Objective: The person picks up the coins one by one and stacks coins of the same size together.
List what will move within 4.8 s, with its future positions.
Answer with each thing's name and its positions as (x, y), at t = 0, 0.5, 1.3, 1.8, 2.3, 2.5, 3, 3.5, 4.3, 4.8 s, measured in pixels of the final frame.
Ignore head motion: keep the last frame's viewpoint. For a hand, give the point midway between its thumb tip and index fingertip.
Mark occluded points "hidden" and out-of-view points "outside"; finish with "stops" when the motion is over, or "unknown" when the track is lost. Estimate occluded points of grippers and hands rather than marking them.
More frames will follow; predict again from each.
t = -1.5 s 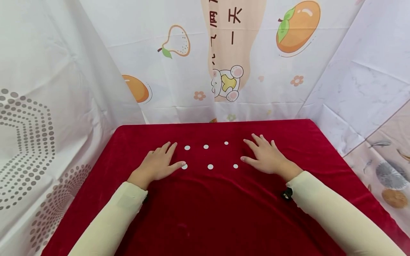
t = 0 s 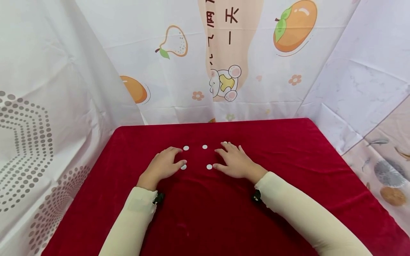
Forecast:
large silver coin: (183, 167) (183, 167) (183, 167) (185, 167) (187, 168) (187, 168) (187, 169) (187, 168) (194, 167) (202, 171)
left hand: (181, 157) (180, 165) (179, 169) (180, 170) (182, 172) (182, 172) (183, 171) (183, 171) (191, 170) (198, 173)
right hand: (213, 159) (203, 164) (191, 169) (188, 169) (187, 169) (187, 169) (187, 170) (186, 170) (193, 170) (201, 173)

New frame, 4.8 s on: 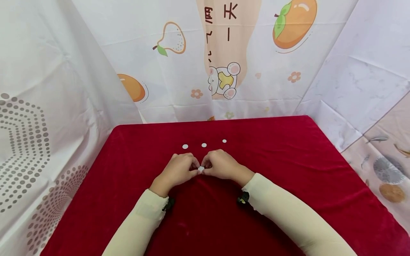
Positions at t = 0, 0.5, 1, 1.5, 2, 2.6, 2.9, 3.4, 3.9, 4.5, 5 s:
large silver coin: (201, 169) (209, 174) (213, 178) (213, 179) (213, 181) (208, 181) (203, 181) stops
left hand: (197, 172) (205, 177) (209, 182) (209, 183) (209, 184) (205, 184) (201, 184) (199, 185) (200, 185) (196, 185) (183, 182)
right hand: (200, 171) (208, 177) (212, 181) (213, 183) (214, 183) (208, 183) (205, 182) stops

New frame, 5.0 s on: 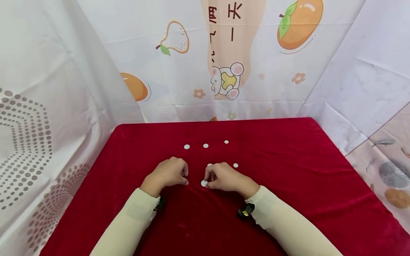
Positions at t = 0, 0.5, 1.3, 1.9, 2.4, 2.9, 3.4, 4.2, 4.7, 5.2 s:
left hand: (184, 182) (180, 162) (182, 140) (184, 145) (184, 146) (185, 148) (186, 150) stops

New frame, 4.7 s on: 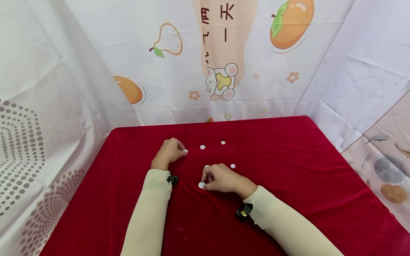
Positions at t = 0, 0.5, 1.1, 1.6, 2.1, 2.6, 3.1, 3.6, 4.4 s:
large silver coin: (186, 151) (186, 150) (187, 147) (187, 148) (192, 158) (195, 169) (197, 178) (198, 183) (199, 183)
left hand: (183, 153) (183, 153) (185, 150) (185, 149) (190, 161) (193, 172) (195, 181) (196, 186) (193, 186)

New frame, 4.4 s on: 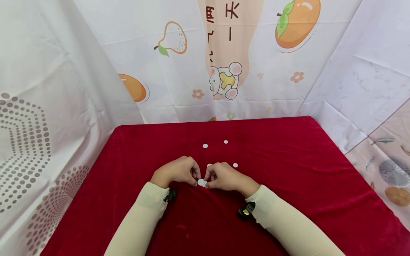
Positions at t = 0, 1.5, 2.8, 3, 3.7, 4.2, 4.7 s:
right hand: (204, 186) (204, 185) (204, 185) (204, 185) (204, 185) (206, 180) (210, 172)

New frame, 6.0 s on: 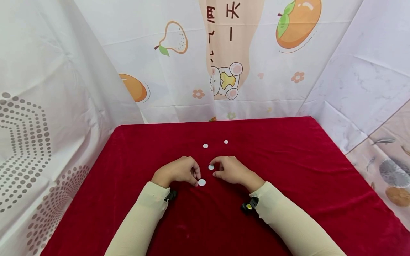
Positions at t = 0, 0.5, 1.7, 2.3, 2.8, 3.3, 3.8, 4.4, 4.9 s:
medium silver coin: (211, 167) (212, 168) (215, 171) (217, 175) (216, 179) stops
right hand: (210, 172) (211, 172) (214, 174) (216, 179) (215, 182) stops

